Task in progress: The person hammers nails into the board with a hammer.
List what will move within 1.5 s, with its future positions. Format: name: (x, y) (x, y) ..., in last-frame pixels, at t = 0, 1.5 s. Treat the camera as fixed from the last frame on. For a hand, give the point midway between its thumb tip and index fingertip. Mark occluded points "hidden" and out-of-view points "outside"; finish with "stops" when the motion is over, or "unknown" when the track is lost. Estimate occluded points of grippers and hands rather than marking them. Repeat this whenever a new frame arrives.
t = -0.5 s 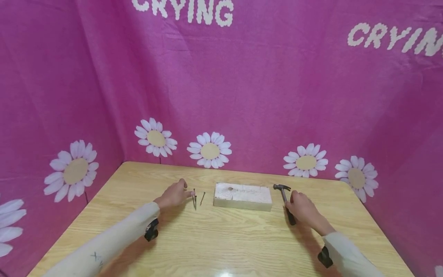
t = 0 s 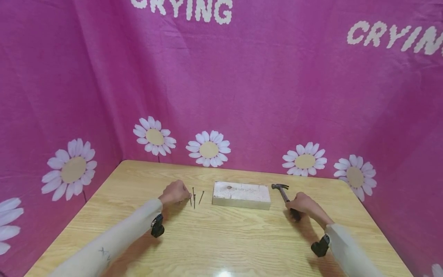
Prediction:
dark metal nail: (190, 201) (244, 185)
left hand: (192, 195) (247, 176)

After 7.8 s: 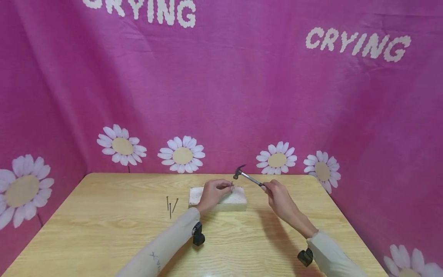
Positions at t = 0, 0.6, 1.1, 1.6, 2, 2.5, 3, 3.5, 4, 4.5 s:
small claw hammer: (254, 181) (257, 171) (256, 170) (254, 175) (252, 180) (252, 179) (252, 178) (255, 172) (253, 173) (251, 178)

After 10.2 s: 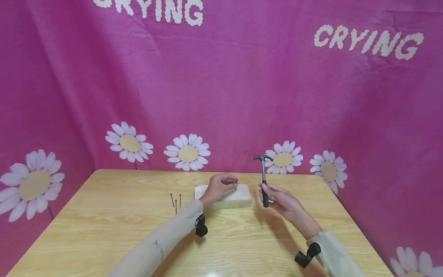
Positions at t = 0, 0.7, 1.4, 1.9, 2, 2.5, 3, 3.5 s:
small claw hammer: (264, 178) (262, 182) (257, 180) (257, 180) (257, 180) (256, 180) (253, 177) (257, 175)
dark metal nail: (172, 200) (172, 200) (171, 200) (169, 200) (167, 202) (183, 185) (222, 184) (229, 185)
left hand: (239, 181) (223, 189) (184, 186) (173, 196) (172, 197) (189, 179) (226, 178) (234, 179)

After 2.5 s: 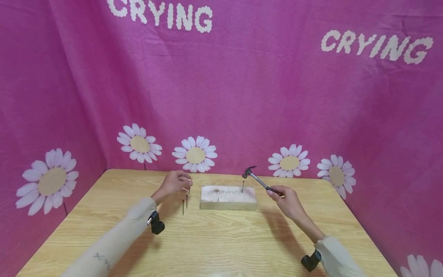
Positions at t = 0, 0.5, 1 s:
dark metal nail: (190, 185) (228, 186) (236, 187)
left hand: (196, 180) (232, 180) (240, 181)

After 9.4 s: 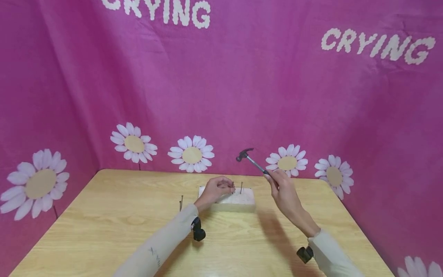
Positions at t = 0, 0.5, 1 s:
small claw hammer: (258, 166) (256, 170) (251, 178)

